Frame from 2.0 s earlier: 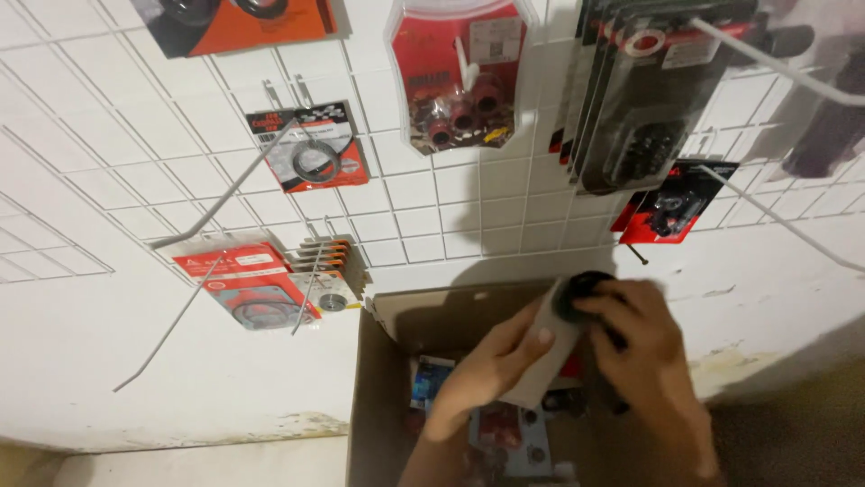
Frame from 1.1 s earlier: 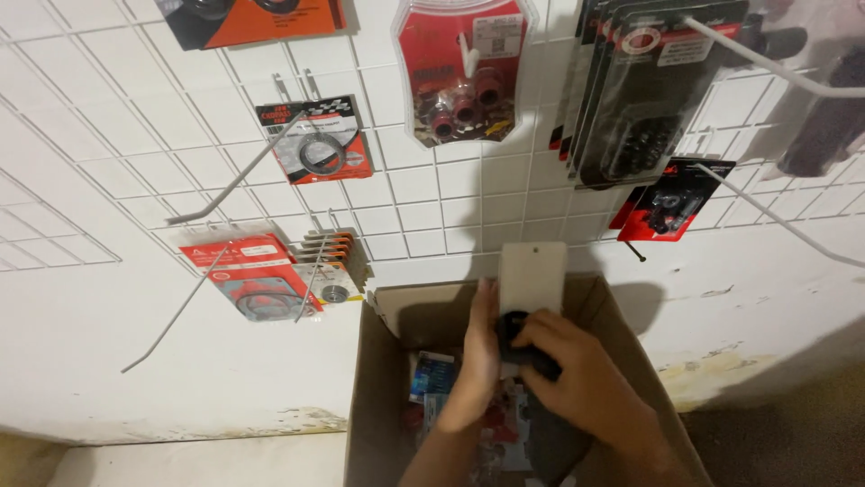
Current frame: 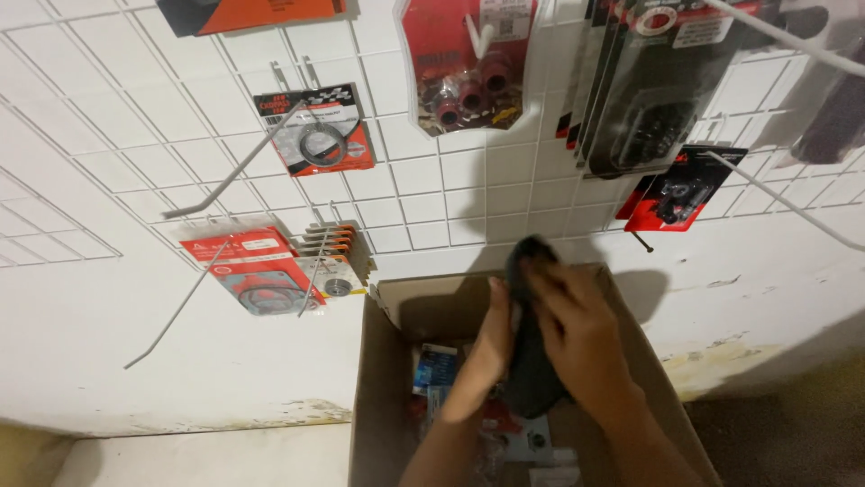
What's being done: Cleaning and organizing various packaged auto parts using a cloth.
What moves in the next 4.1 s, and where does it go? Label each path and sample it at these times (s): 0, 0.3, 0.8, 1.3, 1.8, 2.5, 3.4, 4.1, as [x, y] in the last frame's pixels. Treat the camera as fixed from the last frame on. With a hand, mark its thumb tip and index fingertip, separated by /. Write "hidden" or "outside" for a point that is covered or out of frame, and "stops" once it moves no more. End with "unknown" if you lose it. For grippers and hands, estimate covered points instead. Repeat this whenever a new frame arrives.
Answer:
dark grey and yellow cloth: [531, 338] [544, 364] [522, 367] [537, 383] [533, 359] [534, 378] [537, 405] [590, 402]
white-backed pack of black springs: [519, 304] [476, 280] [498, 276] [497, 277] [476, 280] [509, 290] [522, 346] [530, 367]
left hand: [496, 298]/[503, 280] [434, 271]/[466, 247] [447, 272]/[484, 250] [455, 269]/[494, 261] [430, 271]/[468, 249] [477, 282]/[493, 258] [511, 286]/[525, 280] [519, 314]/[528, 309]
right hand: [543, 312]/[528, 269] [543, 329]/[527, 297] [515, 358]/[492, 330] [526, 352]/[498, 331] [525, 328]/[513, 294] [534, 324]/[531, 290] [557, 289]/[519, 288] [571, 305]/[534, 306]

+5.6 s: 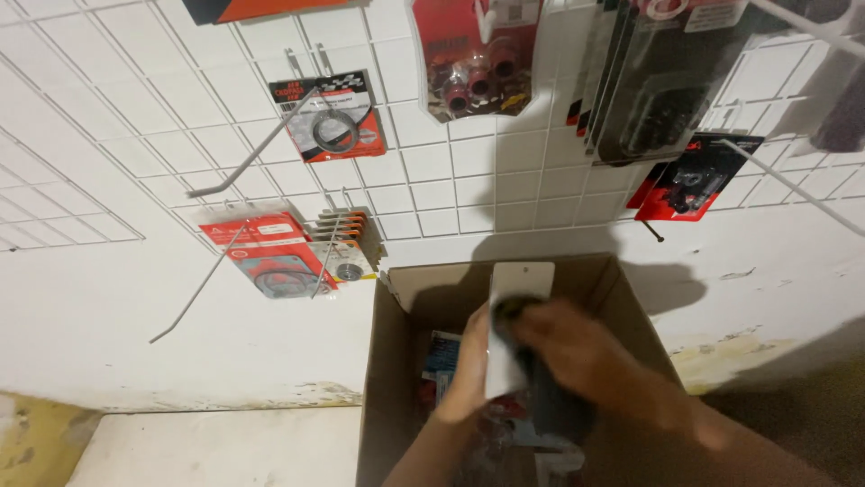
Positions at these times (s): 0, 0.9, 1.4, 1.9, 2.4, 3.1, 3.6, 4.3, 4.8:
dark grey and yellow cloth: [547, 379] [540, 404] [540, 404] [540, 404] [540, 404] [540, 404] [540, 404] [527, 394] [542, 382]
white-backed pack of black springs: [515, 325] [525, 306] [608, 277] [768, 206] [772, 142] [696, 83] [688, 58] [652, 190] [652, 190]
left hand: [483, 305]/[508, 304] [517, 310]/[512, 285] [569, 272]/[570, 239] [728, 221]/[759, 138] [732, 140]/[749, 55] [655, 81]/[663, 12] [618, 89]/[635, 20] [465, 326]/[462, 318] [493, 394]/[492, 364]
right hand: [534, 350]/[510, 324] [542, 358]/[536, 340] [660, 309]/[638, 297] [853, 241]/outside outside [761, 104]/outside [746, 94]/outside [519, 366]/[508, 347] [543, 370]/[529, 333]

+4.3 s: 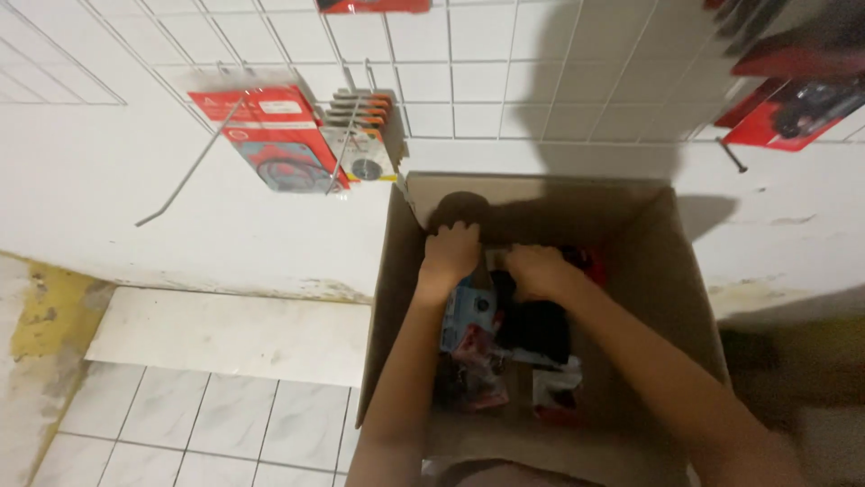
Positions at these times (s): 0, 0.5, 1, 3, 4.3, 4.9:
dark grey and yellow cloth: [532, 322] [546, 310] [570, 287] [550, 291] [557, 284] [562, 250]
small clear parts bag with black header: hidden hidden hidden hidden [526, 379] [508, 220]
light blue card of round seals: [472, 314] [472, 314] [526, 329] [539, 328] stops
clear pack with pinkish-red card: [476, 352] [476, 352] [498, 352] stops
small pack of dark red rollers: hidden [514, 318] [517, 310] [452, 287] stops
left hand: [475, 245]/[472, 237] [493, 316]/[496, 287] [477, 304]/[479, 292] [466, 348]/[462, 340] [532, 381]/[543, 366] [501, 215]/[492, 209]
right hand: [526, 293]/[516, 272] [547, 299]/[538, 260] [566, 271]/[556, 235] [520, 275]/[530, 256] [535, 269]/[556, 245] [554, 255]/[570, 220]

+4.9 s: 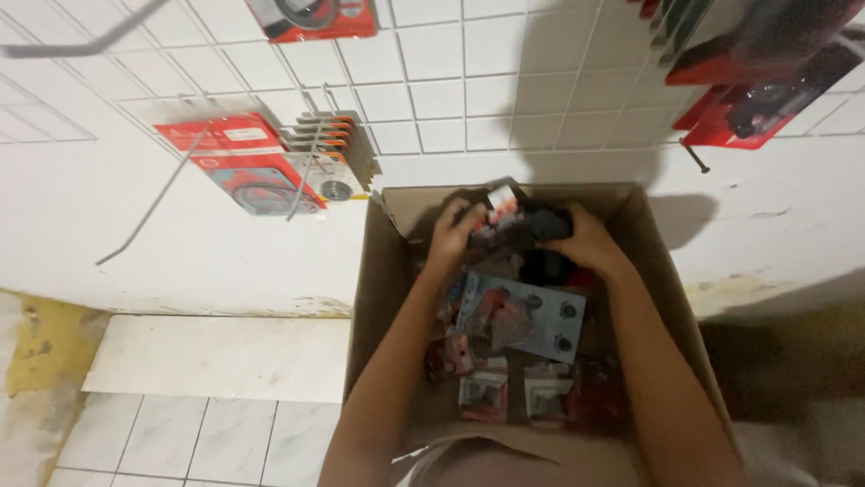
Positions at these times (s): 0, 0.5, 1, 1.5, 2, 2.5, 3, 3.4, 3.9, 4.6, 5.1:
dark grey and yellow cloth: [547, 241] [580, 186] [545, 175] [534, 185] [560, 200] [635, 170] [553, 213] [536, 199] [511, 245] [529, 233] [556, 192]
small clear parts bag with black header: [495, 216] [508, 199] [513, 123] [473, 158] [480, 181] [492, 194] [510, 203] [510, 211] [525, 198] [525, 198] [529, 222]
left hand: [486, 211]/[478, 206] [494, 181]/[481, 175] [523, 105]/[489, 106] [462, 166]/[503, 154] [445, 166]/[500, 155] [454, 162]/[501, 173] [490, 186]/[534, 203] [486, 181]/[544, 188] [473, 174]/[507, 205] [473, 184]/[512, 189] [480, 193]/[561, 194]
right hand: [543, 248]/[557, 213] [577, 205]/[594, 172] [534, 218]/[540, 180] [504, 243]/[513, 186] [577, 196]/[576, 212] [654, 205]/[662, 173] [564, 186]/[585, 172] [535, 208]/[537, 173] [499, 271]/[475, 257] [515, 265]/[499, 243] [561, 221]/[555, 195]

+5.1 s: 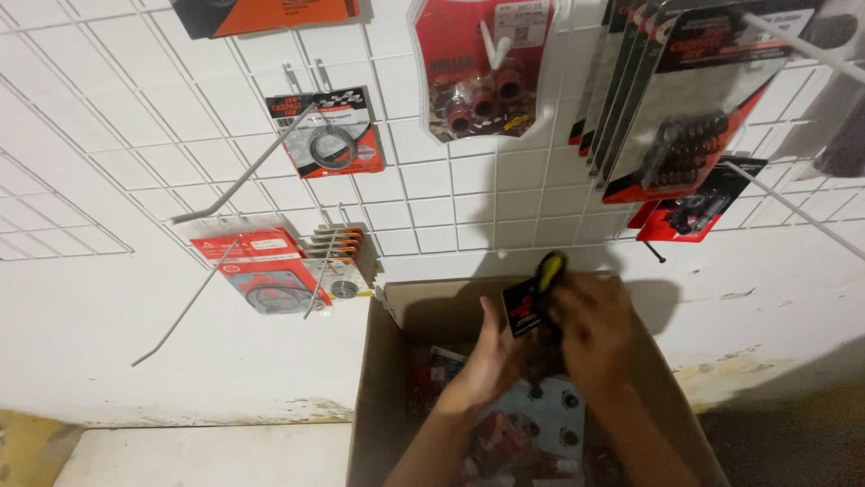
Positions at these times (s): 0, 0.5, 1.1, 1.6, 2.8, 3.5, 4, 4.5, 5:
dark grey and yellow cloth: [551, 295] [521, 318] [523, 318] [533, 318] [501, 328] [514, 333] [509, 326] [508, 334] [501, 346]
small clear parts bag with black header: [531, 325] [539, 305] [533, 301] [514, 304] [476, 294] [481, 286] [478, 295] [456, 289] [461, 293]
left hand: [485, 301]/[556, 297] [494, 311]/[540, 307] [493, 306]/[517, 302] [475, 301]/[524, 283] [429, 290]/[487, 280] [433, 287]/[489, 295] [445, 285]/[497, 281] [420, 285]/[475, 253] [430, 291]/[488, 260]
right hand: [559, 321]/[551, 298] [523, 341]/[522, 317] [530, 347]/[525, 315] [543, 332]/[535, 295] [507, 357]/[485, 337] [499, 373]/[481, 354] [529, 342]/[506, 319] [504, 372]/[488, 352] [500, 385]/[486, 367]

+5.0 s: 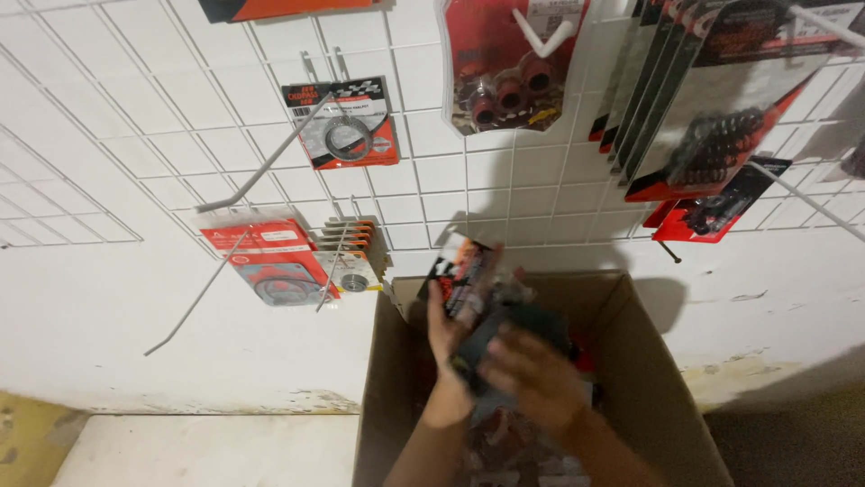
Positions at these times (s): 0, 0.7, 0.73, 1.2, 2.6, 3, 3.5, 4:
dark grey and yellow cloth: [507, 341] [525, 325] [532, 319] [550, 281] [465, 324] [469, 353] [519, 332] [524, 322]
small clear parts bag with black header: [468, 287] [508, 287] [516, 283] [524, 319] [477, 280] [497, 293] [489, 301] [505, 299]
left hand: [437, 283]/[496, 254] [473, 295]/[522, 281] [476, 302]/[528, 294] [514, 304]/[533, 300] [438, 276]/[495, 249] [450, 282]/[519, 276] [447, 287]/[498, 291] [465, 293]/[523, 282]
right hand: [505, 380]/[491, 362] [554, 337]/[544, 314] [540, 343]/[532, 327] [574, 314]/[566, 289] [511, 367]/[480, 332] [519, 378]/[486, 355] [551, 361]/[525, 335] [551, 358]/[525, 330]

